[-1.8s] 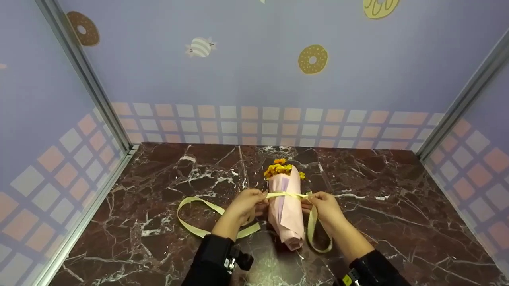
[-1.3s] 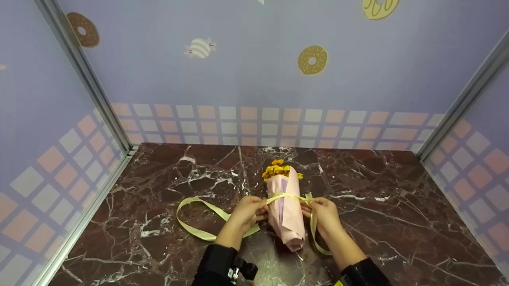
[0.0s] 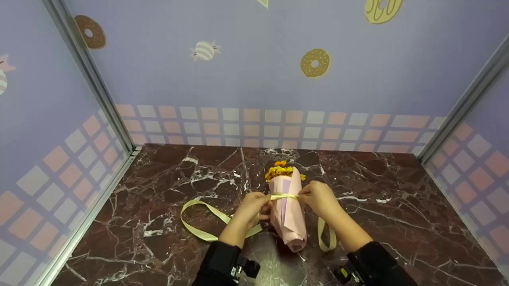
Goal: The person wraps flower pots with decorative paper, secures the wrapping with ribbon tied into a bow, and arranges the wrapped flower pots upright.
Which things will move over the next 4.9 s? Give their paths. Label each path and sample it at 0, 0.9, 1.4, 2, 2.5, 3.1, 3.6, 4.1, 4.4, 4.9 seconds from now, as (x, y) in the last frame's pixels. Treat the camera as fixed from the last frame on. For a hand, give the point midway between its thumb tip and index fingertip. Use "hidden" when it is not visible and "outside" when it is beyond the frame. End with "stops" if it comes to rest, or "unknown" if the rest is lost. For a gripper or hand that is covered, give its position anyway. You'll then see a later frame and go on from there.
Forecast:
left hand: (268, 196) (265, 201) (264, 196) (265, 188) (275, 178) (282, 178) (285, 176) (287, 176) (285, 173) (282, 173)

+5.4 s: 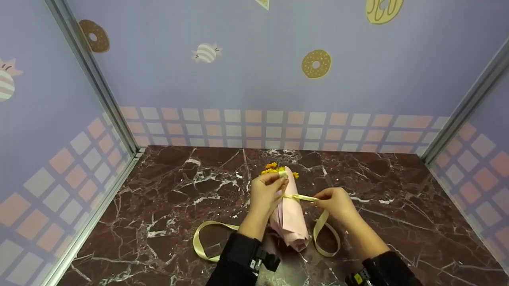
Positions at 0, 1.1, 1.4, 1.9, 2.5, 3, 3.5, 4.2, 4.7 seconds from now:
yellow satin ribbon: (292, 196) (290, 193) (288, 192) (282, 181) (281, 188) (282, 188) (283, 184) stops
right hand: (311, 197) (297, 183) (289, 181) (276, 186) (281, 192) (281, 190) (277, 189) (278, 189) (276, 184)

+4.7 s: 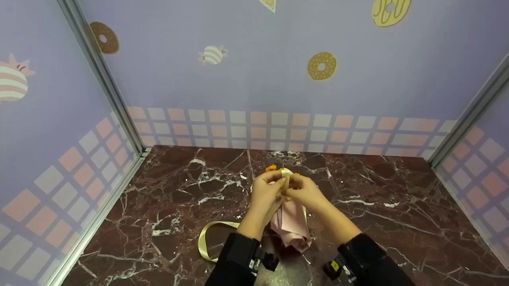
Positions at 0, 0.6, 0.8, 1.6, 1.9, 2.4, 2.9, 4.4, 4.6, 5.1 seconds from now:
left hand: (284, 173) (283, 175) (282, 174) (272, 172) (269, 185) (266, 181) (264, 184) (284, 172) (285, 173) (281, 176)
right hand: (280, 185) (281, 171) (281, 171) (283, 167) (283, 168) (283, 169) (283, 169) (283, 170) (282, 169) (283, 189)

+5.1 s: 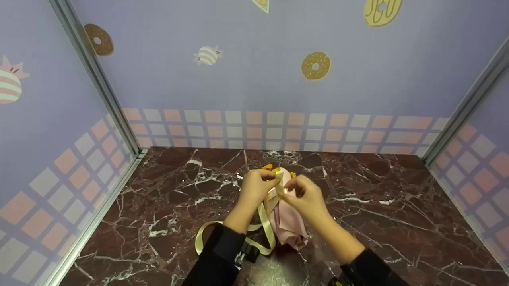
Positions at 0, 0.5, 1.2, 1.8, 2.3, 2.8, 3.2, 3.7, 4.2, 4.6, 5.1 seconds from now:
right hand: (279, 188) (262, 221) (265, 212) (281, 186) (297, 181) (299, 189) (282, 194) (288, 191) (284, 191) (282, 188) (278, 189)

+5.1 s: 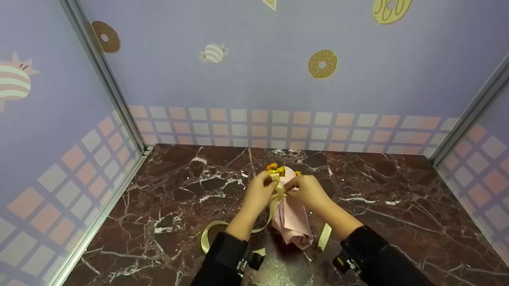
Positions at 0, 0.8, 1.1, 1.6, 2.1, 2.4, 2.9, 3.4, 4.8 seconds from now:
right hand: (283, 188) (285, 183) (286, 183) (287, 181) (289, 185) (287, 185) (286, 184) (289, 177) (288, 176)

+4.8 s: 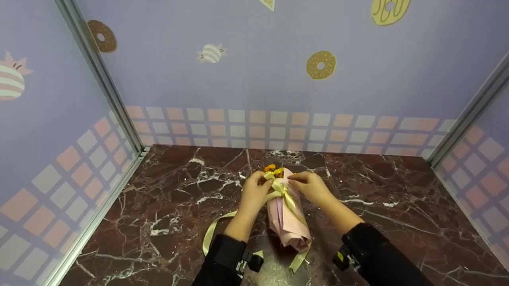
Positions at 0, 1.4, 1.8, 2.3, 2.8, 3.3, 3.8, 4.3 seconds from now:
left hand: (270, 177) (265, 178) (267, 176) (258, 180) (251, 188) (253, 193) (254, 192) (258, 187)
right hand: (286, 178) (300, 176) (291, 179) (299, 179) (303, 186) (304, 191) stops

